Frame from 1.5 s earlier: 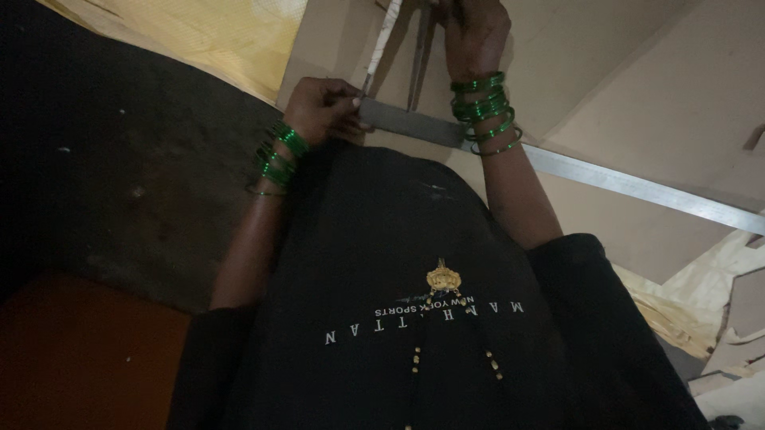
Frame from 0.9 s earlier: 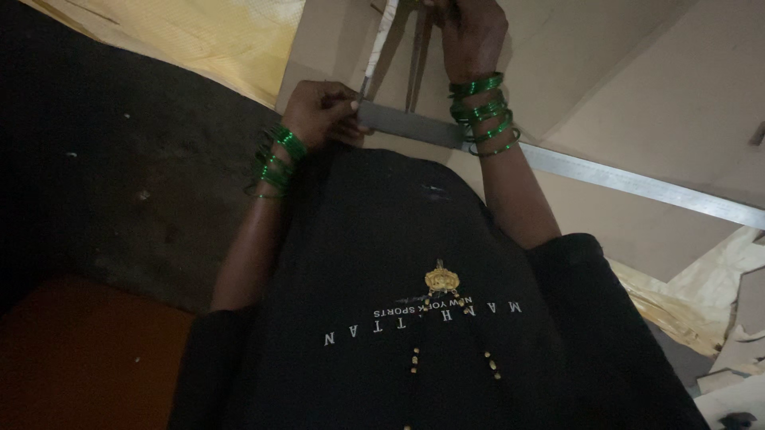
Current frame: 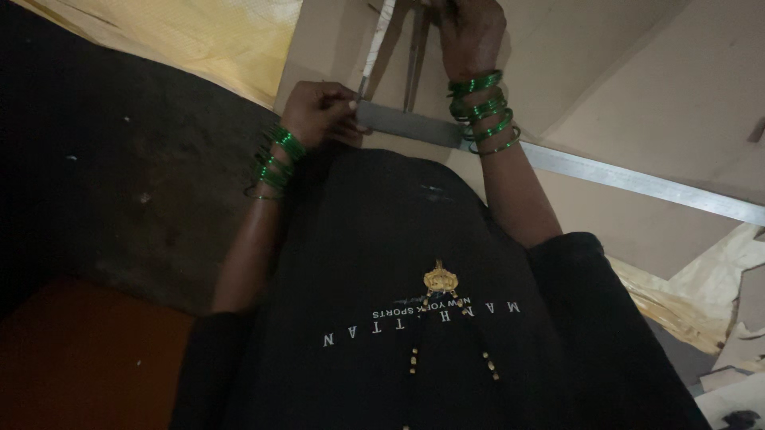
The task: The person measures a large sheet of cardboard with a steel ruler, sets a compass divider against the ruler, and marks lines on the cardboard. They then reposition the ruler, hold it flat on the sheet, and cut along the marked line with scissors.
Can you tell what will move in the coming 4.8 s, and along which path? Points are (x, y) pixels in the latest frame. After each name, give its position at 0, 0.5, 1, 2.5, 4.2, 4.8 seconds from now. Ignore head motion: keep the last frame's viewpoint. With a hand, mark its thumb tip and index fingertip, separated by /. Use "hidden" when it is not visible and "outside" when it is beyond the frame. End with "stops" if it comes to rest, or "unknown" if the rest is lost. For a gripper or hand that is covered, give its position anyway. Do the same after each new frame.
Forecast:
metal compass divider with taped pen: (400, 26) (399, 30) (398, 29) (398, 31) hidden (398, 10)

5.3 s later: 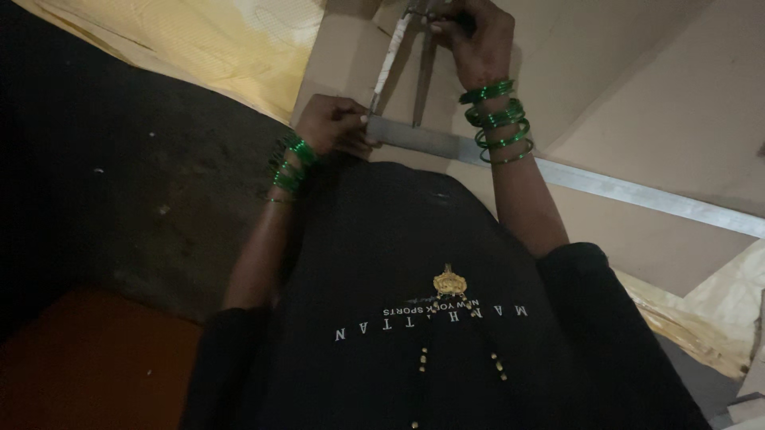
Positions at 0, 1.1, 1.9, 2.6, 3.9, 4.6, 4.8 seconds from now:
metal compass divider with taped pen: (414, 38) (413, 37) (413, 37) (415, 39) (418, 38) (465, 28) (565, 53)
long steel ruler: (576, 179) (577, 179) (577, 177) (577, 178) (584, 179) (595, 182) (623, 187)
left hand: (368, 114)/(372, 112) (367, 116)/(372, 118) (364, 116)/(371, 117) (368, 116)/(371, 117) (369, 117)/(371, 117) (373, 122)/(378, 110) (394, 87)/(394, 70)
right hand: (436, 18)/(441, 10) (438, 15)/(441, 8) (433, 12)/(436, 4) (440, 15)/(443, 12) (439, 6)/(447, 16) (506, 20)/(508, 23) (612, 60)/(599, 57)

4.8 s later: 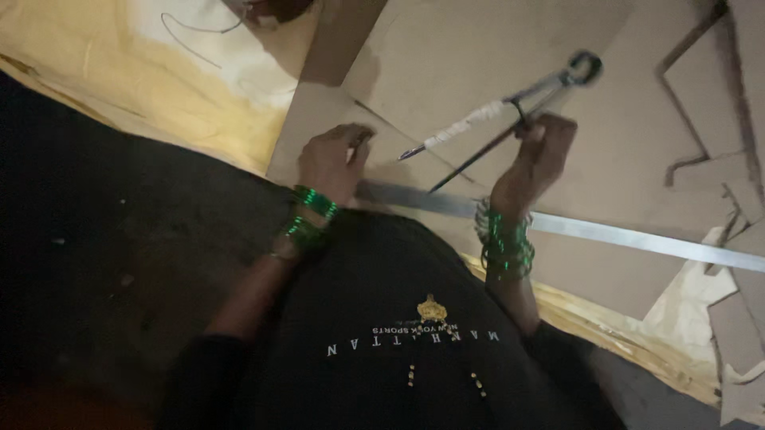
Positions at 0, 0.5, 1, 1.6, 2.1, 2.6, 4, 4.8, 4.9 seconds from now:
metal compass divider with taped pen: (502, 119) (464, 152) (481, 139) (460, 136) (462, 135) (472, 105) (461, 67) (446, 77) (447, 77)
left hand: (367, 148)/(367, 135) (443, 133)/(469, 130) (418, 94)/(427, 101) (435, 96)/(444, 106) (437, 92)/(449, 104) (443, 80)/(454, 88) (429, 60)/(442, 47) (449, 69)/(461, 71) (448, 68)/(462, 69)
right hand: (537, 124)/(528, 123) (495, 209)/(523, 160) (487, 175)/(479, 167) (462, 168)/(454, 167) (466, 164)/(456, 161) (477, 123)/(502, 106) (489, 81)/(491, 79) (452, 104)/(436, 57) (458, 90)/(442, 68)

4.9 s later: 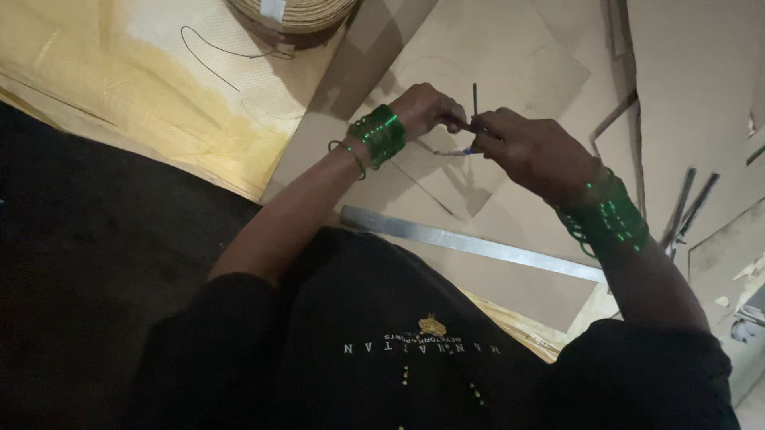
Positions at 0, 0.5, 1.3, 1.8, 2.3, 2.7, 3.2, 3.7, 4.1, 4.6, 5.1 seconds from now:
metal compass divider with taped pen: (469, 136) (467, 131) (446, 112) (495, 110) (349, 153) (309, 138) stops
long steel ruler: (502, 252) (502, 252) (502, 252) (502, 252) (502, 252) (538, 262) (558, 257) (515, 194) (507, 192) stops
left hand: (453, 120)/(465, 123) (451, 117)/(465, 116) (406, 91)/(421, 71) (351, 148)/(363, 124) (376, 189)/(379, 156) (342, 216)/(356, 195) (362, 195)/(374, 181) (385, 149)/(400, 117) (383, 154)/(398, 120) stops
right hand: (484, 151)/(473, 132) (482, 138)/(469, 130) (461, 117)/(480, 107) (515, 101)/(534, 112) (419, 203)/(413, 176) (475, 252)/(466, 229) (505, 249)/(510, 234) (498, 200)/(508, 181) (497, 200)/(506, 183) (491, 205)/(503, 186) (487, 205)/(504, 196)

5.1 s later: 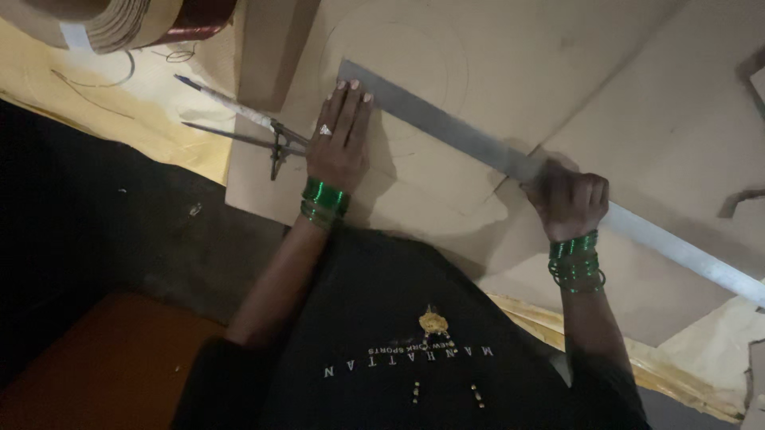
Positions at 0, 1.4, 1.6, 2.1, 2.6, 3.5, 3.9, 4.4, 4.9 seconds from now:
metal compass divider with taped pen: (265, 133) (265, 133) (265, 133) (265, 133) (265, 133) (265, 133) (265, 133) (265, 133) (272, 117)
long steel ruler: (535, 174) (536, 181) (536, 180) (538, 179) (537, 179) (539, 170) (563, 180) (576, 241) (539, 255)
left hand: (356, 124)/(364, 93) (360, 116)/(372, 86) (362, 111)/(374, 82) (362, 113)/(375, 83) (363, 109)/(375, 82) (362, 106)/(378, 81) (368, 106)/(379, 78) (294, 157)/(274, 102) (279, 154)/(252, 105)
right hand: (525, 181)/(552, 167) (522, 184)/(554, 173) (520, 183)/(553, 170) (521, 186)/(551, 168) (521, 181)/(549, 166) (525, 179)/(552, 162) (527, 176)/(551, 165) (529, 246)/(536, 237) (321, 187)/(319, 162)

